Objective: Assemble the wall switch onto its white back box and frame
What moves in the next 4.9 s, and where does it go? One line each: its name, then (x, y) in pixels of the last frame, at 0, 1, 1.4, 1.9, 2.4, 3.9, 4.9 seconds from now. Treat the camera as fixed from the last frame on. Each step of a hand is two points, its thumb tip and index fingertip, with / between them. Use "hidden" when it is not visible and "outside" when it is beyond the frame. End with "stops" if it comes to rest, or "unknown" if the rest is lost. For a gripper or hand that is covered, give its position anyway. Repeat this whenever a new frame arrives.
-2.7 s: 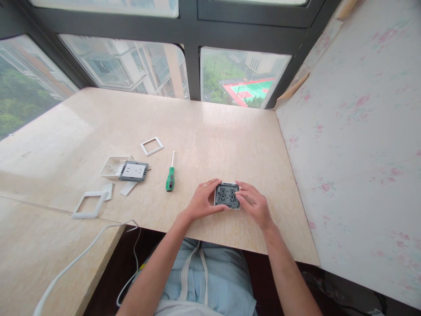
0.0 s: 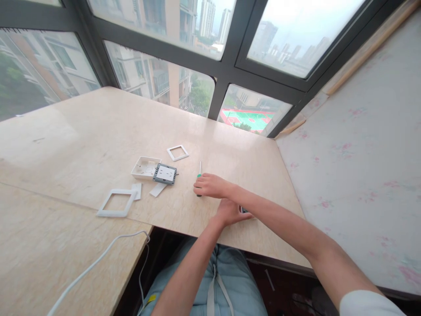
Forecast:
green-handled screwdriver: (199, 177) (297, 195) (296, 196) (292, 196) (293, 196) (288, 194) (289, 195)
left hand: (254, 214)/(247, 202) (253, 214)/(247, 192) stops
right hand: (198, 189)/(200, 194) (308, 196)/(310, 184) (306, 197)/(307, 187) (303, 197)/(304, 187) (303, 197)/(307, 187) (290, 197)/(295, 182) (299, 195)/(300, 182)

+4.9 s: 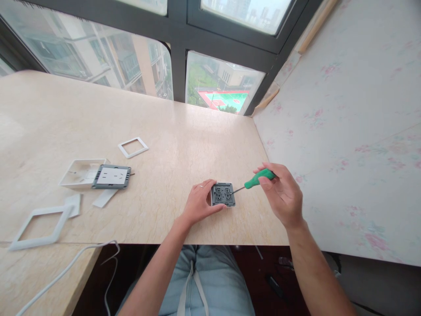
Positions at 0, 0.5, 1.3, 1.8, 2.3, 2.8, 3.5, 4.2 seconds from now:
right hand: (264, 181)/(263, 165) (265, 181)/(262, 162) (255, 186)/(260, 172) (254, 188)/(261, 176) (256, 184)/(266, 172) (255, 185)/(266, 170) (260, 186)/(254, 171) (259, 183)/(257, 167)

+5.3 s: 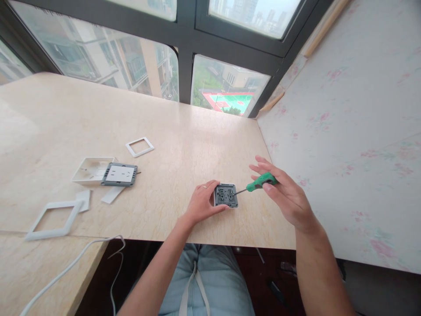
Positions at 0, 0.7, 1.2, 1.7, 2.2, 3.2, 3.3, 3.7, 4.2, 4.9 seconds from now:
green-handled screwdriver: (255, 184) (254, 183) (257, 185) (267, 189) (261, 192) (241, 171) (241, 171) stops
small metal screw: (139, 173) (139, 173) (139, 173) (139, 173) (139, 173) (139, 173) (139, 173) (140, 176) (178, 171) (221, 190)
left hand: (228, 207)/(221, 183) (228, 207)/(221, 183) (228, 207)/(221, 183) (228, 208)/(221, 182) (229, 214)/(220, 181) (135, 175)/(139, 178) (135, 176)/(138, 179) (140, 175)/(139, 178) (176, 165)/(172, 169) (216, 193)/(220, 192)
right hand: (266, 185)/(259, 165) (266, 182)/(258, 168) (255, 177)/(264, 176) (283, 175)/(284, 175) (282, 175)/(279, 176) (246, 172)/(254, 171) (245, 173)/(252, 172) (240, 177)/(243, 172) stops

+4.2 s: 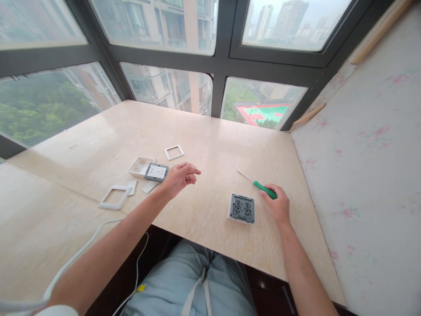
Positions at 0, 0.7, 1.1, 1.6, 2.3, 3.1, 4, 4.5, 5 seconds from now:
green-handled screwdriver: (260, 186) (260, 185) (260, 185) (260, 185) (260, 185) (261, 184) (265, 186) (231, 173) (235, 177)
small metal screw: (198, 174) (235, 199) (237, 201) stops
left hand: (197, 169)/(194, 171) (232, 202)/(236, 201) (233, 199)/(239, 202) (233, 201)/(240, 205) (233, 203)/(235, 205) (230, 202)/(235, 199) (270, 191)/(267, 182) (238, 176)/(235, 170) (241, 180)/(239, 177)
right hand: (262, 190)/(265, 187) (263, 190)/(265, 187) (264, 190)/(265, 187) (263, 190)/(265, 187) (263, 190)/(265, 188) (264, 189)/(266, 187) (263, 203)/(298, 183) (236, 218)/(239, 194) (234, 219)/(239, 195)

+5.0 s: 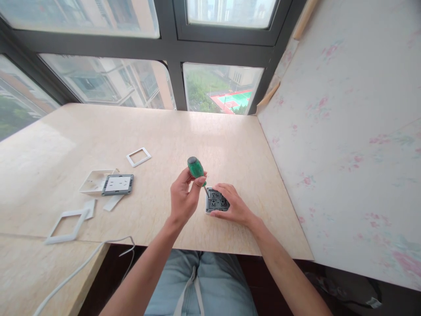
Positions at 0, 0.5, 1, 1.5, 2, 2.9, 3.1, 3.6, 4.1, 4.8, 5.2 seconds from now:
green-handled screwdriver: (199, 174) (198, 174) (203, 174) (205, 169) (210, 180) (213, 181) (210, 181) (213, 186) (213, 185) (214, 180) (213, 179)
small metal screw: (209, 197) (209, 197) (209, 197) (208, 197) (208, 199) (208, 203) (209, 204) (208, 208) (208, 206) (207, 205) hidden
left hand: (205, 176)/(204, 172) (204, 175)/(202, 172) (208, 180)/(199, 159) (211, 165)/(209, 163) (207, 169)/(220, 169) (213, 162)/(220, 170) (204, 157)/(217, 166) (209, 165)/(224, 170) (223, 168)/(218, 168) (219, 164)/(222, 168) (211, 159)/(218, 166)

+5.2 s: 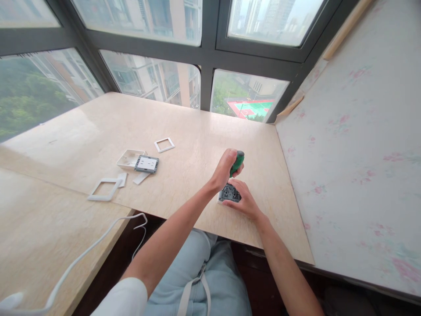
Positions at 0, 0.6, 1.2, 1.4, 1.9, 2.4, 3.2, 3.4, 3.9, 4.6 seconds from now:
left hand: (237, 150)/(239, 159) (233, 147)/(239, 166) (232, 148)/(244, 154) (227, 144)/(242, 157) (234, 147)/(241, 161) (242, 151)/(240, 162) (245, 156)/(241, 164) (235, 148)/(243, 165) (243, 154)/(235, 161) (233, 147)/(234, 167)

